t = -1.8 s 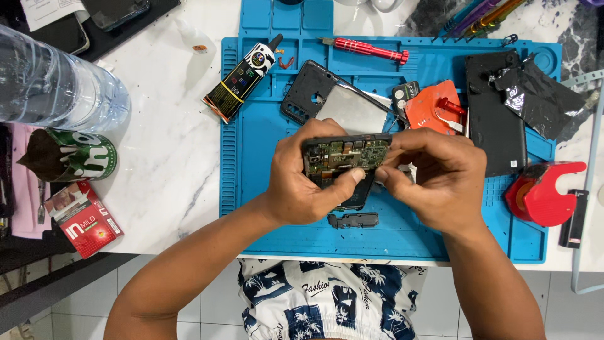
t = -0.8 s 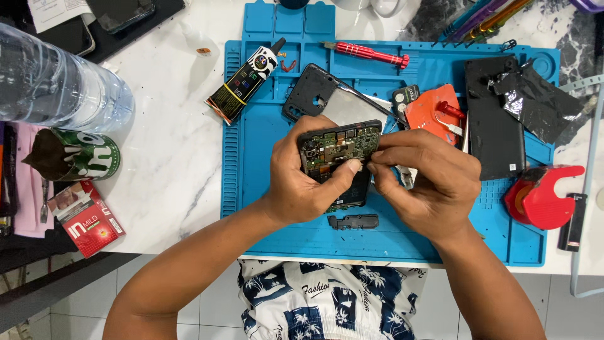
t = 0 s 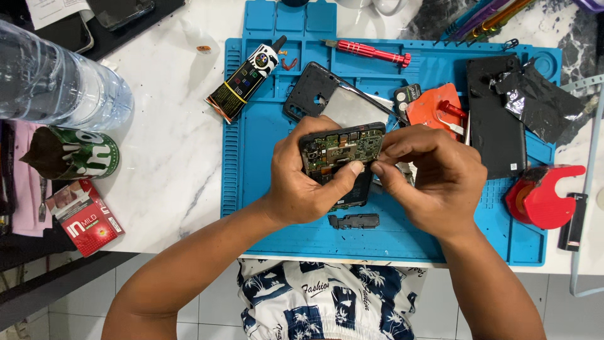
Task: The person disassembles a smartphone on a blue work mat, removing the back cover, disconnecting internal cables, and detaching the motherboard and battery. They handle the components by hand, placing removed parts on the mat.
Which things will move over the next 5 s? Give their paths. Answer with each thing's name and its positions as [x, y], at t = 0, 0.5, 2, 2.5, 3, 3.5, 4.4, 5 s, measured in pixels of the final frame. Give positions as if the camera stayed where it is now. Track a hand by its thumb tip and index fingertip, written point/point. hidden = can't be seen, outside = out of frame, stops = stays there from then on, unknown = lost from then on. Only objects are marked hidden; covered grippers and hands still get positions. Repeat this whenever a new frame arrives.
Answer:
opened smartphone with exposed motherboard and battery: [342, 164] [346, 170] [346, 168] [341, 172] [351, 176] [345, 155] [334, 143] [307, 115]
black phone midframe with silver sheet: [343, 113] [343, 113] [343, 113] [343, 113] [343, 113] [343, 113] [343, 113] [371, 123]
left hand: [356, 166]/[342, 141] [360, 177]/[350, 155] [358, 178]/[346, 157] [356, 155]/[343, 128] [365, 158]/[358, 123] [364, 149]/[375, 121] [348, 130]/[365, 103] [266, 82]/[324, 54]
right hand: [375, 164]/[392, 158] [378, 170]/[386, 154] [380, 171]/[384, 162] [389, 152]/[378, 140] [377, 150]/[382, 140] [421, 112]/[408, 106] [505, 109]/[489, 123] [359, 174]/[386, 97]

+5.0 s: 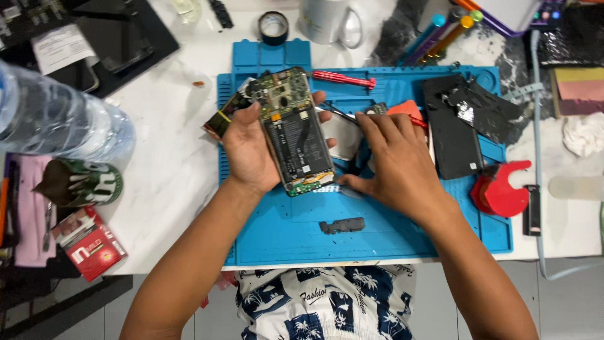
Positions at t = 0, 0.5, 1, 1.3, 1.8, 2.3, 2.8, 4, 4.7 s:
opened smartphone with exposed motherboard and battery: [293, 131] [290, 131] [286, 127] [268, 113] [276, 121] [282, 130] [292, 136] stops
small black speaker module: [342, 226] [342, 226] [342, 226] [342, 226] [337, 225] [330, 215] [312, 189] [309, 195] [332, 201]
left hand: [258, 107]/[303, 82] [248, 105]/[300, 82] [243, 102]/[297, 76] [213, 94]/[272, 63] [227, 99]/[281, 71] [242, 104]/[293, 83] [258, 110]/[308, 93] stops
right hand: [342, 181]/[358, 113] [339, 171]/[356, 115] [384, 145]/[387, 123] [389, 148]/[400, 132] [348, 233]/[355, 232] [342, 225]/[342, 211] [335, 184]/[335, 177] [329, 190]/[328, 195] [348, 195]/[351, 193]

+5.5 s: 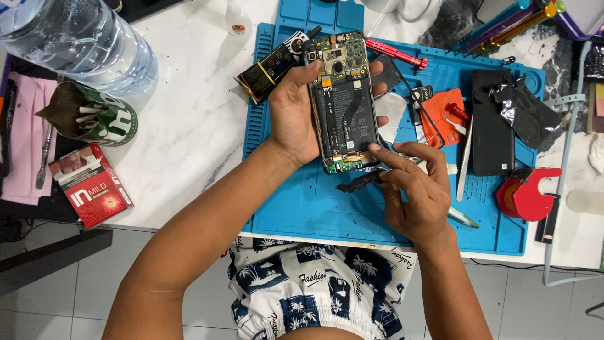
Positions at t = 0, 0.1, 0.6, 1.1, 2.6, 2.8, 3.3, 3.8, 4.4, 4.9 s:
opened smartphone with exposed motherboard and battery: [342, 102] [343, 104] [347, 108] [347, 107] [339, 101] [341, 102] [337, 94] [370, 67] [370, 56] [360, 57]
small black speaker module: [361, 180] [362, 179] [361, 166] [350, 166] [347, 161] [354, 164] [357, 157] [406, 119] [395, 116] [384, 121]
left hand: [318, 65]/[367, 55] [321, 67]/[369, 58] [339, 90]/[381, 74] [338, 88]/[380, 73] [349, 84]/[364, 65] [351, 84]/[364, 65] [350, 83]/[356, 59] [385, 136]/[377, 84] [383, 130]/[375, 84] [387, 119]/[390, 54]
right hand: [386, 172]/[386, 179] [384, 171]/[387, 177] [383, 163]/[387, 166] [373, 165]/[377, 172] [361, 160]/[363, 158] [357, 165]/[370, 160] [362, 153]/[378, 137] [410, 114]/[421, 104] [405, 110]/[406, 109] [395, 118]/[397, 122]

